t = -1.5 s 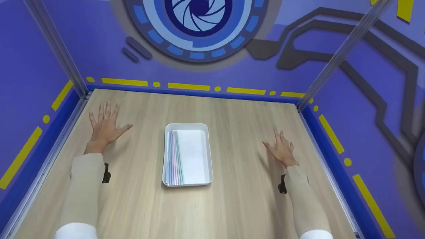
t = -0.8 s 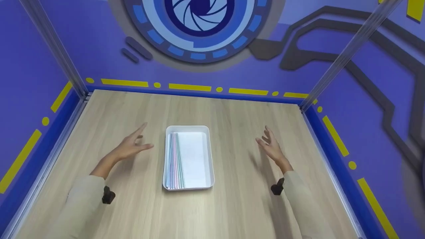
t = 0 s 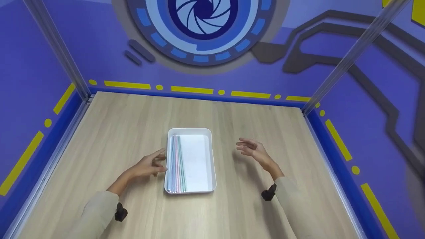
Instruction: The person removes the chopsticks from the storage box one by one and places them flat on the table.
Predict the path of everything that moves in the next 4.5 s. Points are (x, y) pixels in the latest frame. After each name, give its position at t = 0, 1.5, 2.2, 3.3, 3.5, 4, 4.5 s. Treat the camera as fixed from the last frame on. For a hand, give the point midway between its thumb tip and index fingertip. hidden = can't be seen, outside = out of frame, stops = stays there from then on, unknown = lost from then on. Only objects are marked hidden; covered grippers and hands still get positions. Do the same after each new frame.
white storage tray: (191, 161) (198, 160) stops
pale green chopstick: hidden (191, 163) (192, 162) (198, 161) (198, 161) (204, 157) (212, 155)
left hand: (169, 160) (180, 159) stops
right hand: (243, 146) (197, 155) (193, 156) (198, 155) (198, 153) (206, 150) (214, 147)

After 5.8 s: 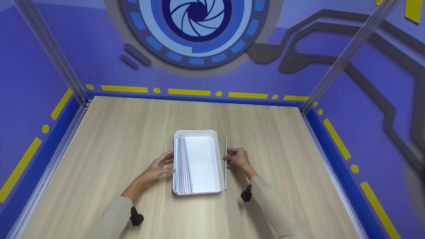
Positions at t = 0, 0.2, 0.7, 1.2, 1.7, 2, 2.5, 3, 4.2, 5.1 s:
teal green chopstick: (188, 165) (188, 165) (188, 165) (188, 165) (188, 165) (188, 165) (188, 165) (197, 162) (204, 161) (229, 158)
right hand: (227, 156) (227, 157) (228, 157) (220, 151) (201, 155) (192, 158) (189, 159) (197, 158) (205, 153) (231, 151)

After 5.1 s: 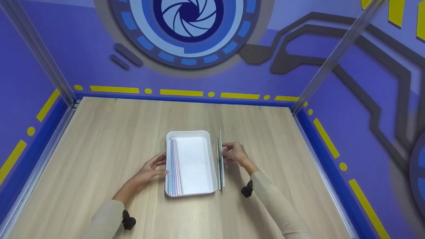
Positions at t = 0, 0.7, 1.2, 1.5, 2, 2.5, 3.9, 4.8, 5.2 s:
pale green chopstick: (179, 166) (179, 166) (179, 166) (179, 166) (179, 166) (179, 166) (178, 167) (189, 164) (190, 164)
right hand: (224, 152) (224, 157) (225, 156) (225, 157) (226, 157) (225, 154) (181, 159) (186, 160) (188, 161)

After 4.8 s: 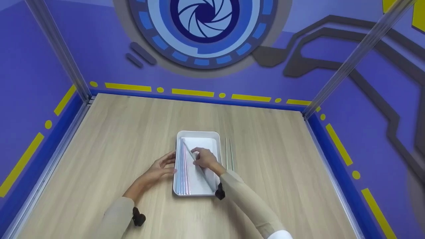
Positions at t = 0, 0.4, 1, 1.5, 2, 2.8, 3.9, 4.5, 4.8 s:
pale green chopstick: (198, 164) (199, 164) (203, 163) (213, 161) (233, 161) (242, 165) stops
right hand: (195, 160) (198, 161) (203, 155) (213, 151) (233, 151) (243, 156) (239, 158) (237, 150) (222, 147)

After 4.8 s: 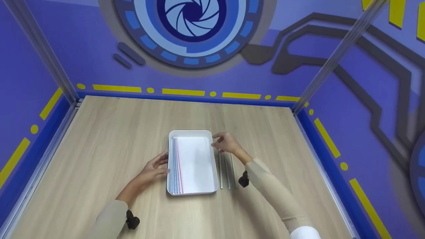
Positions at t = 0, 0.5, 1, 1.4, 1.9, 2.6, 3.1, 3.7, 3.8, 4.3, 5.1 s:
pink chopstick: (179, 165) (179, 165) (179, 165) (181, 165) (191, 165) (193, 163) (198, 158) (209, 155) (213, 155) (228, 155) (237, 161)
right hand: (215, 144) (190, 157) (182, 159) (183, 160) (189, 160) (191, 154) (197, 150) (210, 147) (213, 146) (228, 148) (237, 155)

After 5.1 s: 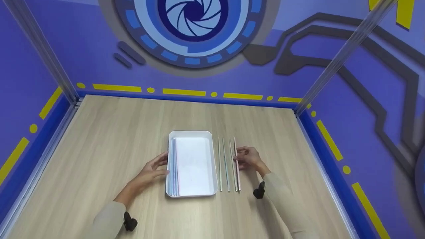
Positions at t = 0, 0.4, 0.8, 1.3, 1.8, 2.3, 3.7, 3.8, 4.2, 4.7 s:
pink chopstick: (177, 167) (177, 167) (177, 167) (177, 167) (177, 167) (177, 167) (188, 166) (188, 166) (191, 165) (198, 162)
right hand: (238, 157) (239, 157) (239, 158) (241, 157) (224, 147) (195, 156) (187, 164) (188, 164) (190, 162) (197, 156)

